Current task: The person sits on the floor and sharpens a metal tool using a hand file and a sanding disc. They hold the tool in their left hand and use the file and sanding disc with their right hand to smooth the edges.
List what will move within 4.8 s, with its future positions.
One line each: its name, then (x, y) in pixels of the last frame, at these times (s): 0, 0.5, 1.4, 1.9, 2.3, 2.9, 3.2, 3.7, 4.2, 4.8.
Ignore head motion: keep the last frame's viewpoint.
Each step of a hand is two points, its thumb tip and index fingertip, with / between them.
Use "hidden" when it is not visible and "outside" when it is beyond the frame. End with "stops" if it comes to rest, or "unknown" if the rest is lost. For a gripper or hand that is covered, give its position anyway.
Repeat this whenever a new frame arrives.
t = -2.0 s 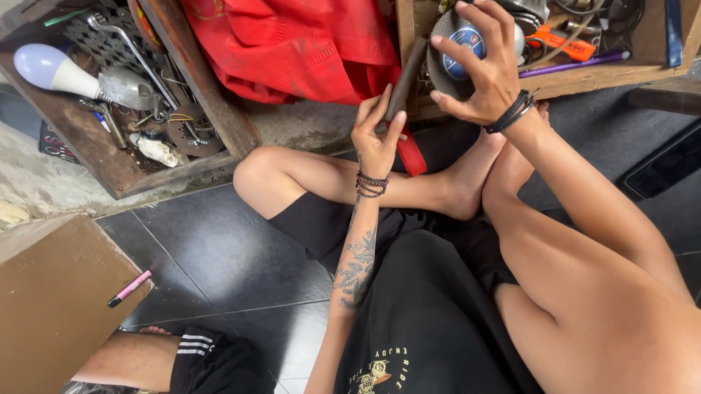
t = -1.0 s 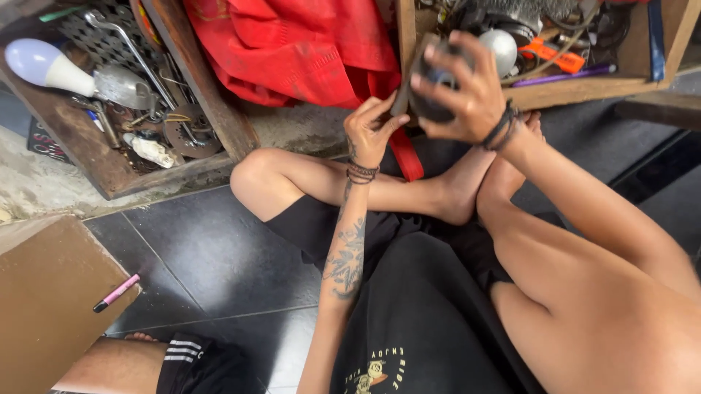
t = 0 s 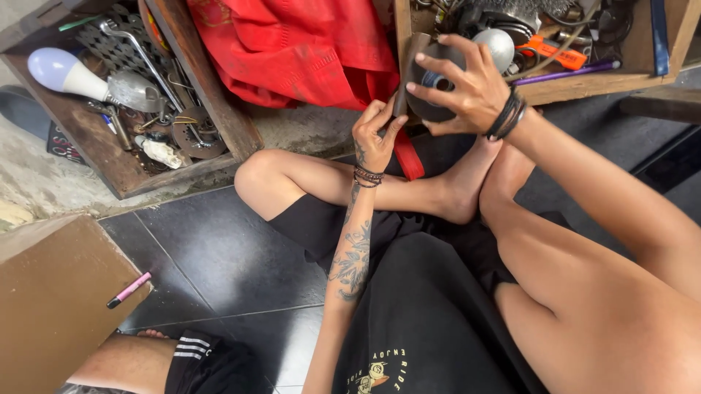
rusty perforated metal piece: (409, 73) (403, 83) (397, 84) (403, 81) (405, 77) (405, 90) stops
grinding disc with blue label: (437, 80) (433, 77) (430, 77) (433, 83) (440, 60) (436, 82) (445, 73) (441, 72) (465, 65) (447, 69)
right hand: (428, 106)/(413, 72) (426, 105)/(410, 75) (421, 116)/(400, 86) (429, 103)/(415, 69) (427, 104)/(414, 72) (430, 119)/(413, 87) (426, 111)/(416, 77) (422, 114)/(413, 76) (446, 89)/(461, 39) (434, 114)/(413, 81)

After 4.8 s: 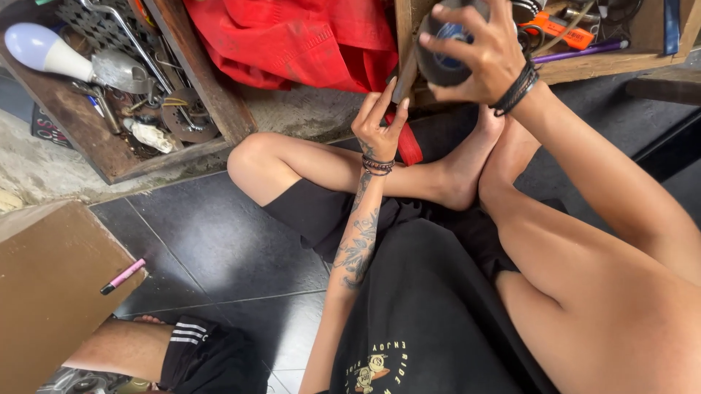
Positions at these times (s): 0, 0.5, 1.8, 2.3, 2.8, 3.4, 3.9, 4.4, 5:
grinding disc with blue label: (451, 44) (436, 50) (448, 31) hidden hidden (439, 74) (441, 63) (447, 48) (440, 68)

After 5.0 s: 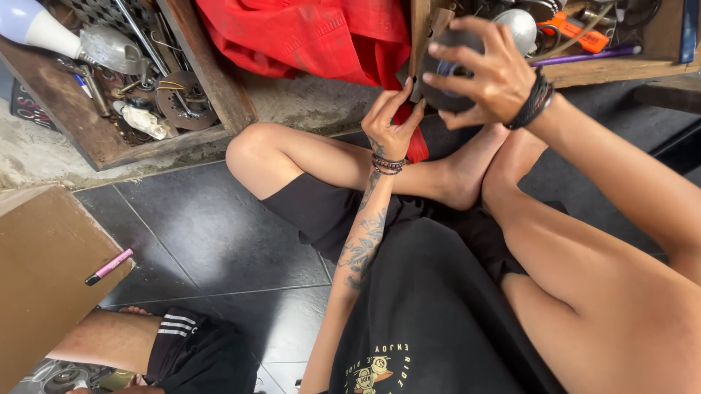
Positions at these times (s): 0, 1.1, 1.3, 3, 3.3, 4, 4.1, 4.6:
grinding disc with blue label: (452, 69) (454, 64) (458, 53) (452, 55) (524, 12) (448, 70) (450, 58) (454, 58)
left hand: (420, 99)/(409, 80) (422, 100)/(408, 80) (422, 100)/(408, 82) (418, 97)/(407, 80) (414, 102)/(402, 83) (412, 92)/(401, 68) (411, 90)/(402, 70) (422, 91)/(408, 68)
right hand: (445, 99)/(428, 66) (447, 95)/(431, 65) (445, 85)/(437, 48) (451, 88)/(435, 57) (485, 57)/(520, 0) (426, 103)/(417, 70) (433, 95)/(423, 61) (433, 90)/(430, 48)

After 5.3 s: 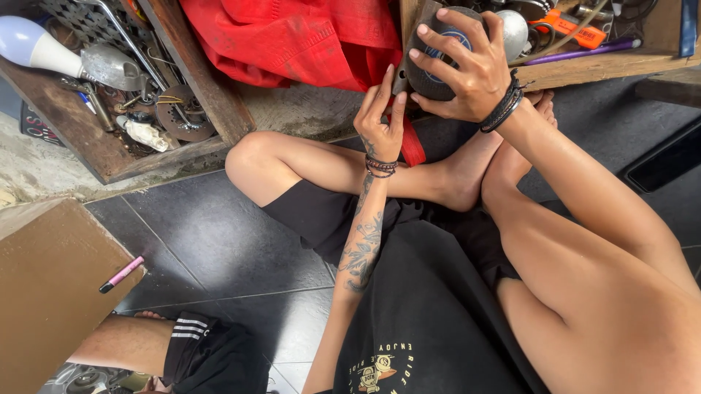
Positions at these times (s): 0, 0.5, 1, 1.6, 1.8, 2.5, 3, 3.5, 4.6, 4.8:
grinding disc with blue label: (444, 55) (448, 58) (449, 60) (463, 36) (458, 34) (451, 34) (462, 36) (451, 52) (443, 70) (446, 71)
right hand: (414, 83)/(413, 54) (425, 92)/(418, 57) (436, 89)/(422, 56) (440, 92)/(428, 62) (433, 82)/(423, 52) (425, 87)/(415, 56) (437, 80)/(433, 45) (431, 84)/(422, 53) (420, 98)/(419, 67) (421, 97)/(419, 65)

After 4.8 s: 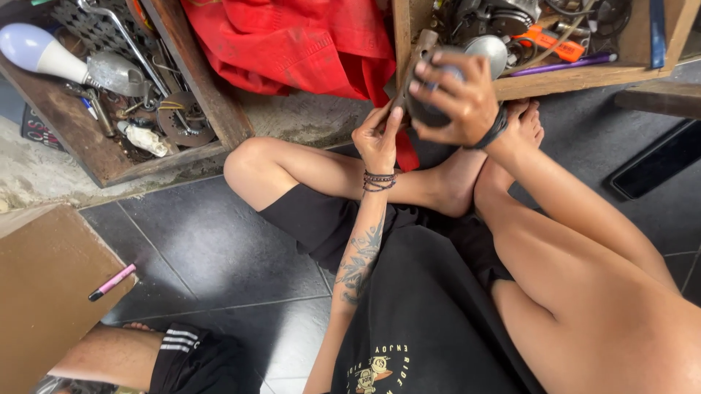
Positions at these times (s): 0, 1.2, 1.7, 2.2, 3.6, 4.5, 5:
rusty perforated metal piece: (411, 71) (399, 90) (401, 92) (399, 96) (393, 91) (402, 91) (399, 87)
grinding disc with blue label: (437, 86) (436, 87) (438, 76) (442, 83) (423, 92) (524, 48) (524, 48)
left hand: (397, 108)/(394, 97) (384, 119)/(383, 113) (386, 116)/(384, 108) (394, 120)/(385, 110) (386, 113)/(379, 103) (383, 125)/(374, 111) (384, 123)/(376, 110)
right hand: (414, 110)/(412, 80) (413, 122)/(410, 98) (415, 107)/(411, 81) (422, 114)/(413, 83) (415, 116)/(407, 89) unknown

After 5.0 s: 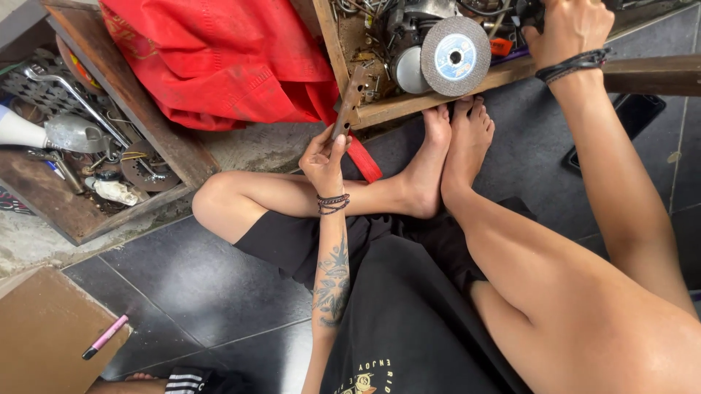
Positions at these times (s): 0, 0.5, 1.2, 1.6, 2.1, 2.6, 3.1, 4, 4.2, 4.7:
rusty perforated metal piece: (352, 101) (349, 99) (348, 96) (357, 96) (360, 97) (353, 92) (358, 85) (346, 99) (347, 94) (353, 94)
dark blue hand file: hidden hidden (379, 63) (389, 49) (395, 45) (377, 47) (367, 109) (502, 31) (535, 12) (539, 39)
left hand: (343, 138)/(333, 126) (346, 136)/(338, 124) (348, 127)/(337, 115) (352, 129)/(337, 119) (356, 131)/(344, 123) (347, 130)/(338, 123) (333, 129)/(339, 126) (323, 132)/(338, 130) (327, 129)/(338, 125) (340, 132)/(338, 120)
right hand: (536, 20)/(553, 3) (560, 24)/(563, 36) (430, 68)/(428, 74) (424, 82)/(421, 89) (435, 83)/(426, 92) (425, 89)/(420, 89) (408, 112)/(409, 109) (468, 36)/(464, 35) (540, 10)/(546, 15) (418, 78)/(444, 19)

